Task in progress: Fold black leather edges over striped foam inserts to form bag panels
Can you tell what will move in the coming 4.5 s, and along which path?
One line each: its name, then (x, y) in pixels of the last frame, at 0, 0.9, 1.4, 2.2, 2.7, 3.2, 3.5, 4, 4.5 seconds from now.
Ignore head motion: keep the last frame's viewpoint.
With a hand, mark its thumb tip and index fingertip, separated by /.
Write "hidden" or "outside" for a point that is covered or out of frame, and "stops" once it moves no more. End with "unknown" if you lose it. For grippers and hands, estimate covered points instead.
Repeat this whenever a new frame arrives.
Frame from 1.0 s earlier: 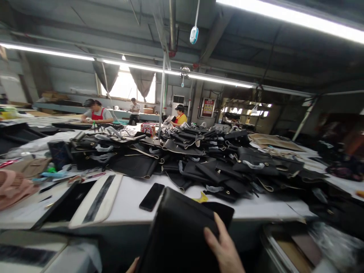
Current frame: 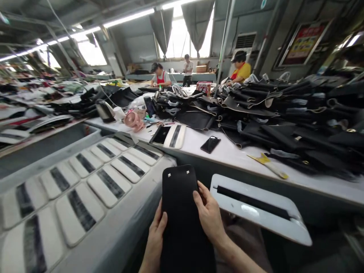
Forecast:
black leather bag with studded base panel: (182, 220) (205, 220) (208, 214) (205, 222) (203, 230) (201, 222) (201, 221) (204, 220) (207, 221)
right hand: (197, 190)/(196, 180) (219, 193)/(219, 194) (223, 191)/(224, 186) (214, 191)/(211, 194) (213, 235)/(207, 238) (207, 180)/(208, 180) (205, 178)/(207, 179) (205, 176)/(207, 176) (219, 203)/(221, 203)

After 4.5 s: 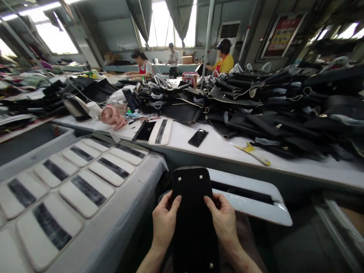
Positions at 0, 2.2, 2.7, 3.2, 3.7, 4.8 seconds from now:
black leather bag with studded base panel: (194, 220) (169, 221) (166, 224) (178, 228) (181, 223) (176, 227)
left hand: (180, 197)/(178, 189) (155, 226)/(145, 209) (145, 214)/(142, 204) (161, 210)/(160, 205) (160, 196)/(156, 207) (168, 172)/(167, 180)
right hand: (206, 199)/(208, 199) (175, 195)/(176, 191) (175, 196)/(188, 199) (192, 192)/(196, 200) (196, 190)/(201, 197) (186, 190)/(178, 182)

